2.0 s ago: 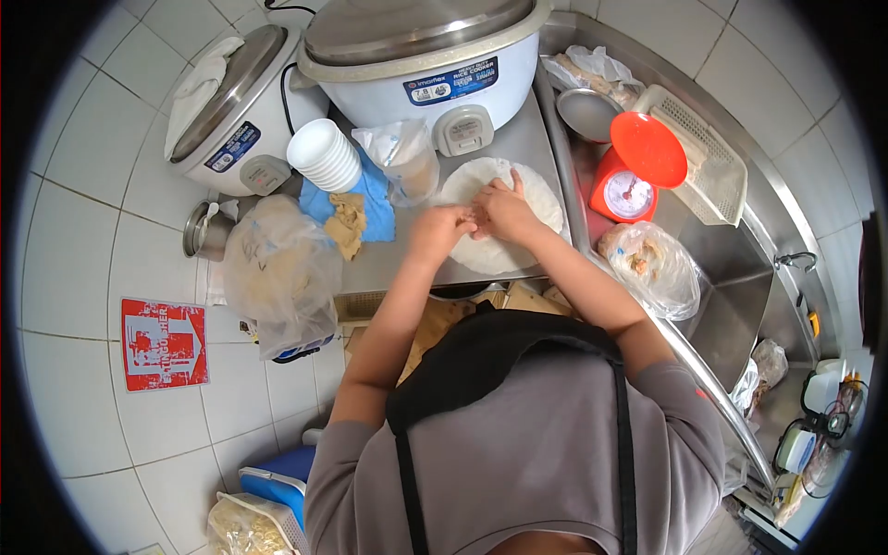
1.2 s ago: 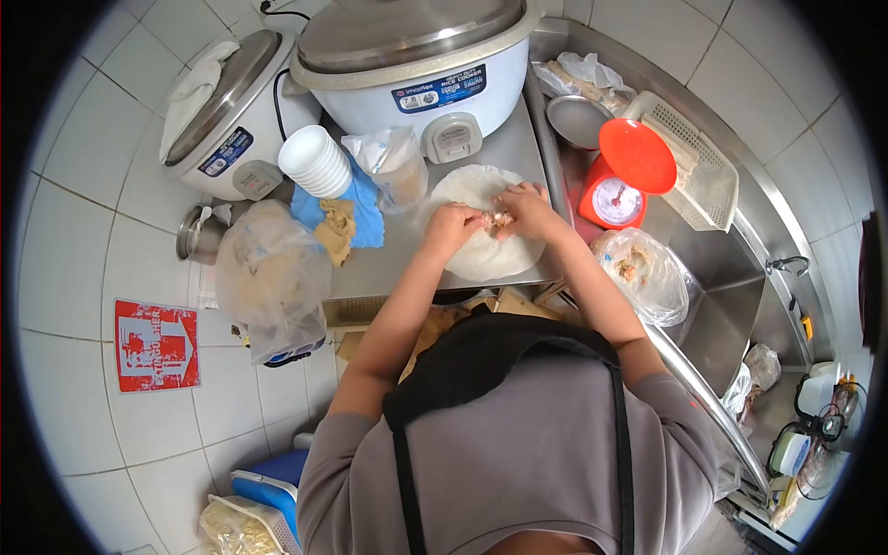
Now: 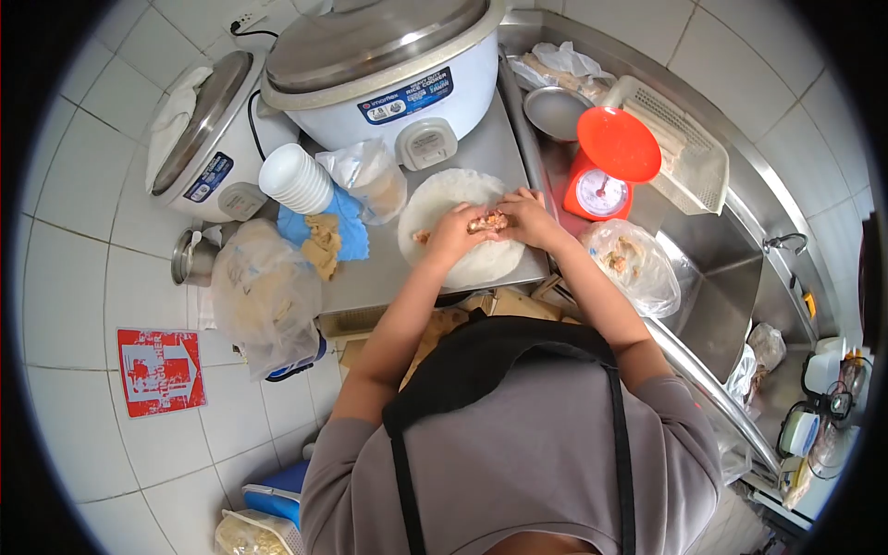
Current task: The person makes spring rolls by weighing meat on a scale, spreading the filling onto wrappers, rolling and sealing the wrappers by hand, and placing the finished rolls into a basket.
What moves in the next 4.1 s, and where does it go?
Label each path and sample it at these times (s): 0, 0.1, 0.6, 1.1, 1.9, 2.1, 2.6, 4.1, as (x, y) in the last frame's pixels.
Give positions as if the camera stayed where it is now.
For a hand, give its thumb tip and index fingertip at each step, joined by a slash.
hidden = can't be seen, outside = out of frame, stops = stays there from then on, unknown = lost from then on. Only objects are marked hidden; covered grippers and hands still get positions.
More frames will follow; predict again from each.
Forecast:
left hand: (493, 230)/(486, 212) (498, 232)/(491, 211) (479, 243)/(474, 224) (452, 244)/(445, 227) (422, 246)/(421, 230) (428, 242)/(429, 223) (460, 235)/(455, 214) (472, 257)/(466, 256)
right hand: (500, 235)/(499, 220) (501, 234)/(500, 220) (497, 226)/(496, 209) (466, 237)/(465, 227) (430, 246)/(433, 234) (463, 245)/(463, 232) (482, 239)/(480, 217) (532, 202)/(521, 187)

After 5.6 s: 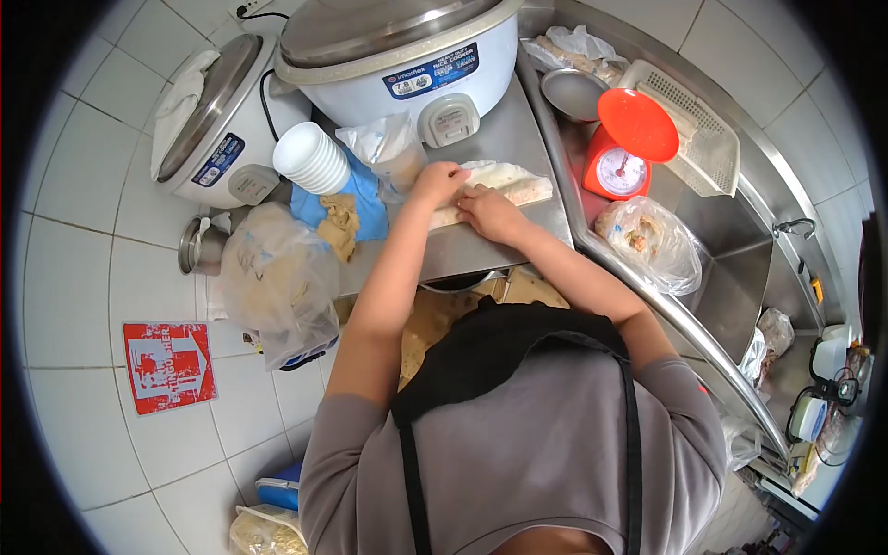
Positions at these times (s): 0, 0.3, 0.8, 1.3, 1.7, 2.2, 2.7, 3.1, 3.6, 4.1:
spring roll wrapper with meat filling: (488, 196) (488, 197) (485, 201) (486, 204) (488, 209) (486, 208) (498, 209) (488, 219) (481, 216) (481, 210)
left hand: (468, 174)/(460, 176) (467, 161)/(473, 176) (467, 161)/(475, 175) (468, 175)/(476, 174) (472, 180)/(476, 176) (472, 175)/(474, 167) (500, 211)/(499, 200) (470, 247)/(465, 227) (458, 242)/(458, 228) (470, 228)/(471, 211)
right hand: (462, 216)/(463, 209) (445, 229)/(445, 220) (458, 242)/(452, 226) (484, 235)/(478, 216) (498, 235)/(484, 217) (511, 221)/(502, 207) (526, 224)/(520, 207) (518, 230)/(516, 213) (516, 202)/(515, 197) (483, 209)/(481, 206)

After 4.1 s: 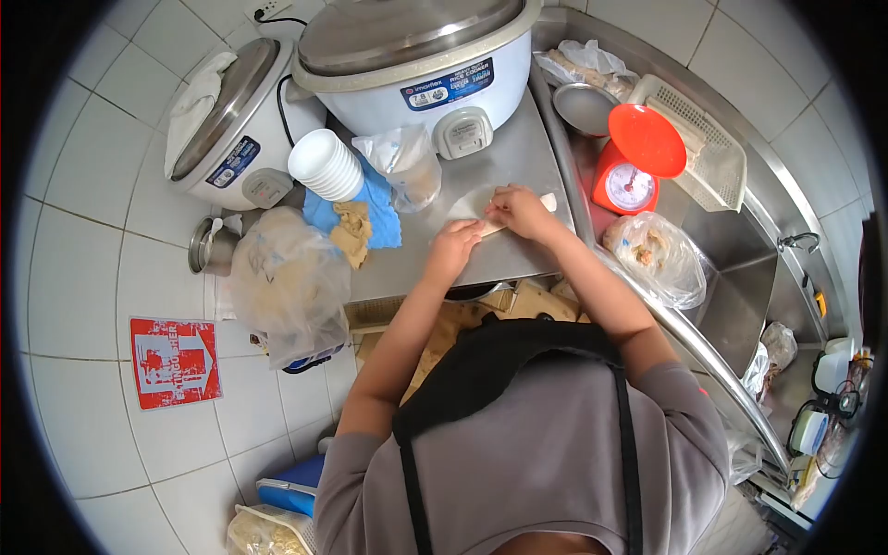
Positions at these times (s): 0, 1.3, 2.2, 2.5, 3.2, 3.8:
spring roll wrapper with meat filling: (493, 222) (486, 217) (485, 221) (492, 235) (488, 216) (491, 202)
left hand: (481, 239)/(482, 222) (452, 245)/(448, 231) (467, 245)/(464, 227) (474, 250)/(475, 233) (481, 231)/(481, 217) (492, 211)/(489, 188)
right hand: (494, 221)/(492, 218) (463, 214)/(474, 208) (511, 218)/(510, 196) (516, 240)/(514, 228) (493, 216)/(492, 210) (519, 207)/(504, 181)

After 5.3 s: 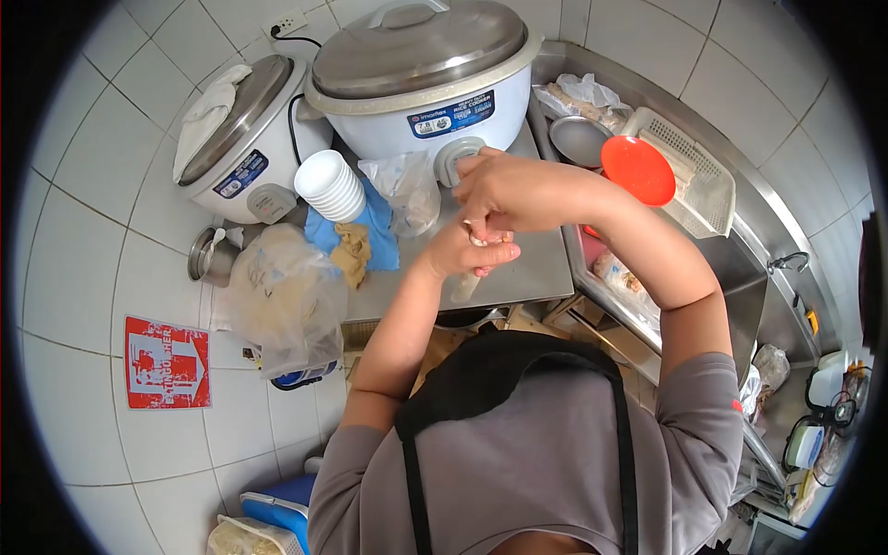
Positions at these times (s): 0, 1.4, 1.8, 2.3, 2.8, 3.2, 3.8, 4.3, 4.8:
spring roll wrapper with meat filling: (473, 261) (473, 216) (481, 206) (485, 253) (469, 256) (457, 235) (460, 226) (479, 234) (491, 253)
left hand: (516, 250)/(509, 246) (489, 186)/(492, 193) (507, 194)/(500, 200) (525, 245)/(518, 243) (513, 221)/(504, 213) (487, 202)/(475, 179) (473, 184)/(452, 158) (459, 172)/(445, 158) (484, 262)/(466, 234)
right hand: (493, 234)/(489, 234) (505, 207)/(490, 175) (494, 212)/(487, 189) (513, 235)/(496, 224) (480, 216)/(483, 209) (486, 219)/(470, 210) (461, 216)/(465, 195) (482, 229)/(480, 198) (510, 261)/(505, 234)

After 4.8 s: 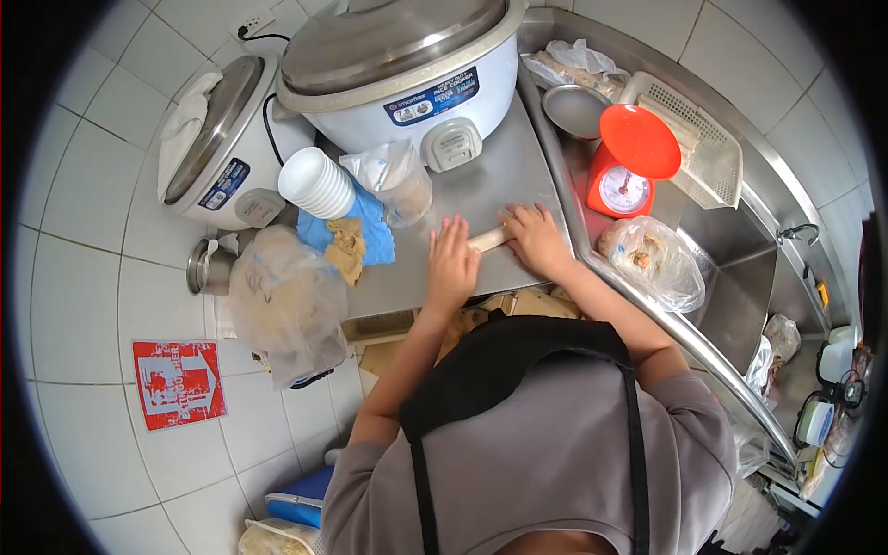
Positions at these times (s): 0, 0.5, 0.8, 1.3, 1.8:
spring roll wrapper with meat filling: (488, 240) (485, 218) (498, 232) (523, 226) (591, 213)
left hand: (481, 250)/(461, 222) (480, 239)/(465, 201) (488, 232)/(483, 208) (513, 221)/(510, 211) (591, 146)/(581, 139)
right hand: (510, 246)/(502, 218) (491, 223)/(488, 214) (493, 239)/(493, 214) (531, 211)/(526, 212) (591, 245)/(583, 224)

